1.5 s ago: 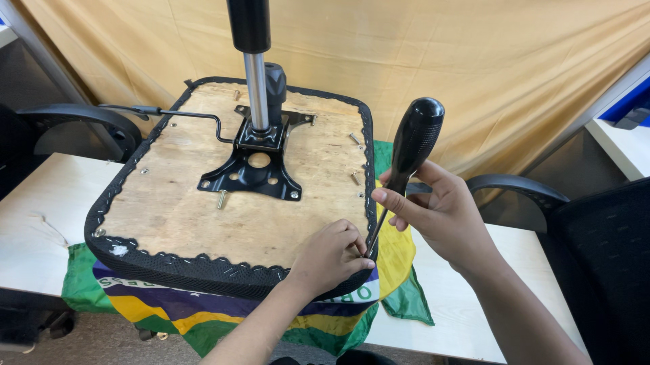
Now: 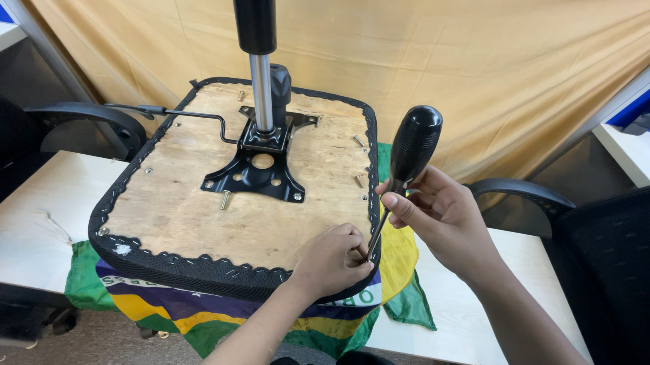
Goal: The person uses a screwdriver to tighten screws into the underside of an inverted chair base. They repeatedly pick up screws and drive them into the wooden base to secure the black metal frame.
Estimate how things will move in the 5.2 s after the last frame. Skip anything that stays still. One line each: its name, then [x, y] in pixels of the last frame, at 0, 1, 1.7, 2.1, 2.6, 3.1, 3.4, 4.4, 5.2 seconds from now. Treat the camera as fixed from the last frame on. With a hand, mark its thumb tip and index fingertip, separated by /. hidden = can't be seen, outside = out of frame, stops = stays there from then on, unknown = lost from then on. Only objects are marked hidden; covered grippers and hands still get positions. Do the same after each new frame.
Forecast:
right hand: [388, 198]/[386, 181] [393, 196]/[385, 181] [399, 196]/[385, 180] [393, 204]/[395, 177] [384, 206]/[373, 189] [369, 219]/[374, 191] [375, 209]/[374, 190] [379, 204]/[387, 183] [379, 209]/[388, 176]

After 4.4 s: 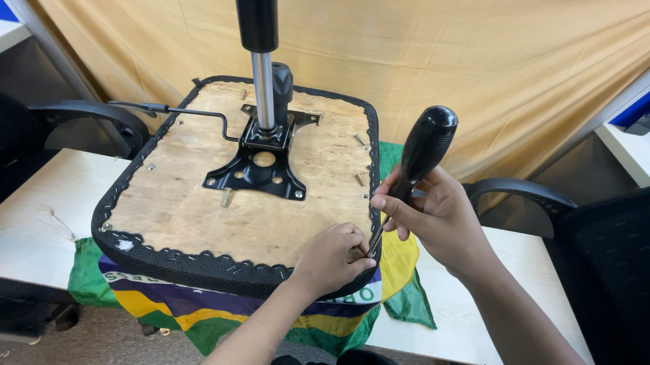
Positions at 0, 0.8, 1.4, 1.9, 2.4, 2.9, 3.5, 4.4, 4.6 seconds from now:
black-handled screwdriver: [408, 179] [402, 182] [395, 184] [400, 180] [399, 184] [395, 177] [390, 175] [397, 181] [399, 184]
right hand: [378, 201]/[387, 180] [378, 206]/[387, 173] [385, 208]/[379, 183] [384, 204]/[381, 184] [375, 210]/[379, 187] [387, 200]/[377, 181] [378, 193]/[401, 184] [381, 207]/[388, 177] [377, 209]/[382, 187]

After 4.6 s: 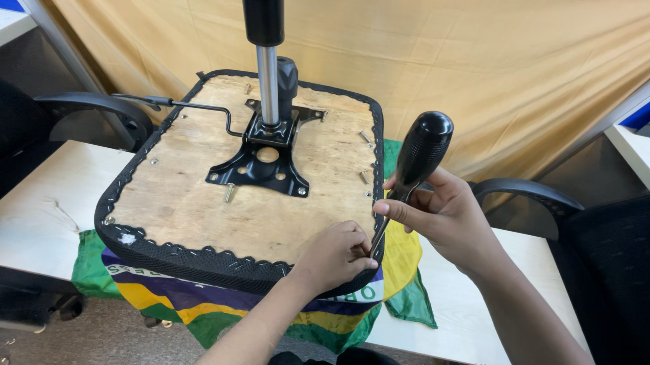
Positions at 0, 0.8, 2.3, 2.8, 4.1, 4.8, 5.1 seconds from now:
black-handled screwdriver: [405, 184] [399, 171] [405, 169] [403, 174] [413, 171] stops
left hand: [373, 266]/[365, 257] [374, 261]/[368, 254] [373, 261]/[368, 254] [373, 260]/[368, 254] [397, 225]/[388, 219] [396, 233]/[387, 232] [393, 232]/[386, 233]
right hand: [383, 209]/[388, 186] [387, 189]/[382, 168] [384, 185]/[394, 167] [396, 193]/[378, 177] [403, 193]/[392, 167] [396, 197]/[407, 177] [387, 194]/[386, 184]

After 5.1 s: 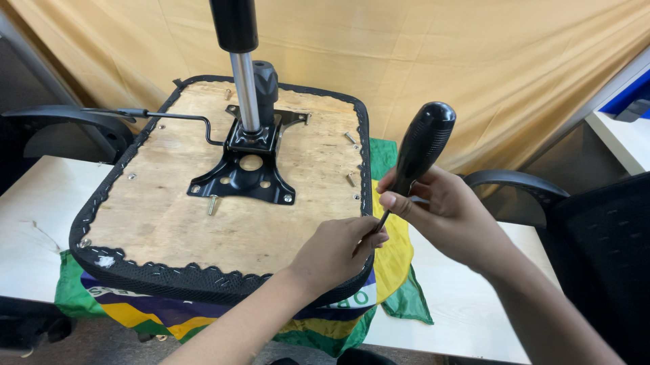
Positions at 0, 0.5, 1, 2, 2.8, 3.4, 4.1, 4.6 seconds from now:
black-handled screwdriver: [404, 179] [392, 187] [417, 182] [454, 184] [442, 189] [433, 190] stops
left hand: [386, 236]/[379, 237] [382, 243]/[377, 245] [379, 269]/[372, 259] [361, 262]/[361, 252] [358, 253]/[362, 255] stops
right hand: [378, 200]/[377, 188] [379, 220]/[370, 208] [397, 207]/[391, 193] [429, 196]/[418, 193] [419, 206]/[410, 197] [410, 213]/[399, 202] [413, 210]/[404, 201] [411, 208]/[401, 199]

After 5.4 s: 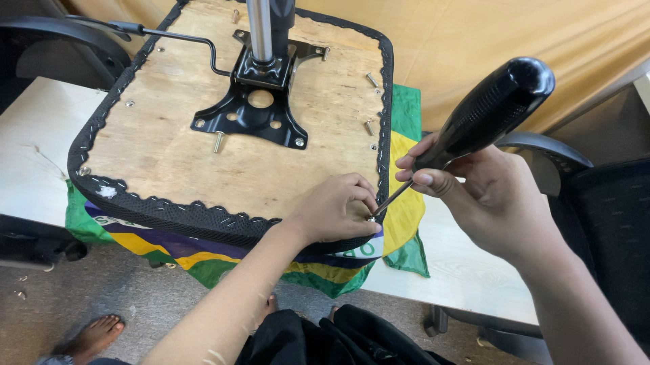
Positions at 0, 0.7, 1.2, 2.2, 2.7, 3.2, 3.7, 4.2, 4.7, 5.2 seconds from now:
black-handled screwdriver: [452, 144] [443, 142] [431, 152] [546, 148] [414, 213] [383, 209] [395, 202] [433, 176] [487, 145] [484, 149]
silver screw: [369, 128] [369, 128] [369, 128] [369, 128] [369, 128] [352, 117] [334, 114] [362, 114] [374, 132] [369, 137]
left hand: [375, 227]/[369, 216] [375, 224]/[367, 217] [374, 223]/[366, 217] [370, 213]/[361, 209] [351, 130]/[356, 108] [359, 133]/[354, 129] [344, 125]/[344, 118] [354, 130]/[351, 122] [363, 147]/[370, 135] [367, 158]/[373, 149]
right hand: [416, 180]/[413, 155] [407, 166]/[417, 150] [412, 177]/[396, 150] [525, 154]/[533, 141] [433, 207]/[421, 215] [402, 207]/[387, 214] [415, 197]/[402, 203] [460, 170]/[442, 180] [498, 137]/[495, 138] [488, 139]/[482, 142]

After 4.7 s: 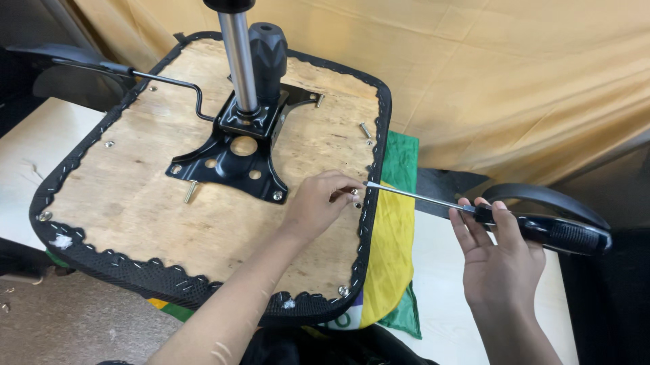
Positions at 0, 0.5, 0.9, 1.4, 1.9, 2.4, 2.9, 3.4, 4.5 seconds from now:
black-handled screwdriver: [487, 215] [481, 224] [481, 211] [497, 183] [483, 155] [479, 143] [487, 137] [479, 131] [471, 127]
left hand: [352, 199]/[361, 186] [355, 211]/[364, 201] [355, 208]/[363, 201] [358, 211]/[359, 205] [359, 209]/[363, 200] [358, 210]/[362, 203] stops
right hand: [500, 208]/[497, 208] [487, 213]/[480, 216] [484, 202]/[478, 201] [501, 164]/[497, 162] [476, 143]/[482, 139] [464, 136]/[471, 133] [461, 138]/[468, 133] [454, 129]/[461, 127] [445, 132]/[452, 125]

